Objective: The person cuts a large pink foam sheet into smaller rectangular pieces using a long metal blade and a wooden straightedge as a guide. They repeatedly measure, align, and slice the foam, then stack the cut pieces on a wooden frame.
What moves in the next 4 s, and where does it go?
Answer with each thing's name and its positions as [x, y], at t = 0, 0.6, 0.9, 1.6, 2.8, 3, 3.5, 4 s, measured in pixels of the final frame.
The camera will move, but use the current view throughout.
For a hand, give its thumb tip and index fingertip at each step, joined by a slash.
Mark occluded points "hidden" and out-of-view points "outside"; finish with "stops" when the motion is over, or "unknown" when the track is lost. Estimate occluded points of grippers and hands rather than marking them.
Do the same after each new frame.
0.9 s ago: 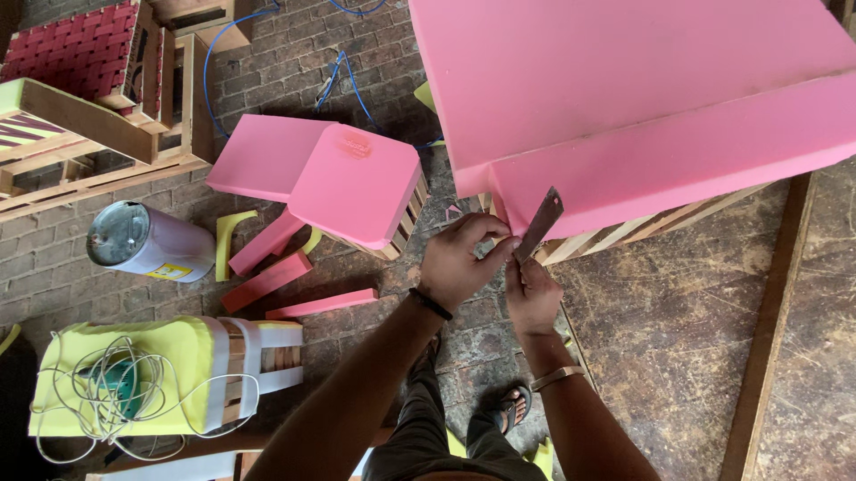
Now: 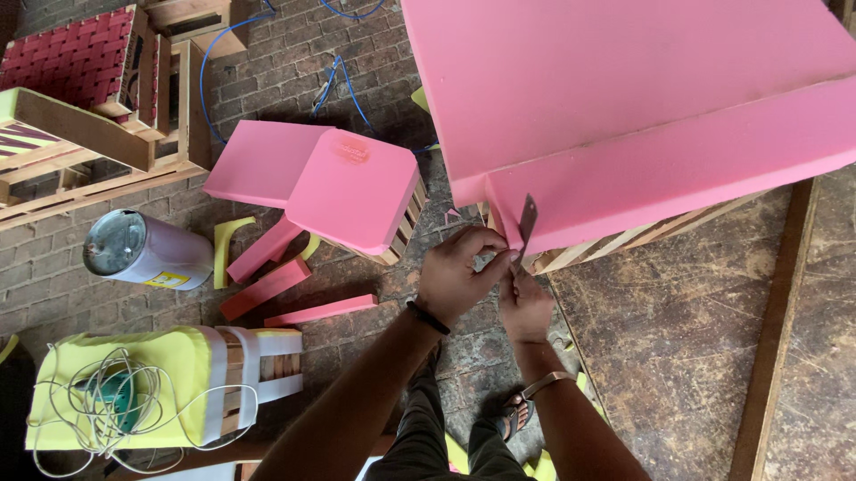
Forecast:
long metal blade: [524, 232] [516, 287] [507, 325] outside outside [814, 264] [719, 324] [677, 286]
wooden frame topped with large pink foam sheet: [622, 100] [622, 100] [622, 100] [627, 82] [601, 100] [613, 98] stops
left hand: [509, 252]/[501, 246] [499, 236]/[493, 234] [482, 134]/[477, 128] [588, 194]/[549, 120] [636, 286]/[693, 190] [636, 274]/[712, 191] [665, 281]/[715, 220] [659, 259]/[718, 224]
right hand: [507, 271]/[511, 262] [509, 327]/[511, 321] [504, 321]/[503, 311] [697, 227]/[688, 225] [767, 239]/[749, 229] [690, 305]/[698, 295] [636, 307]/[653, 297] [625, 291]/[644, 279]

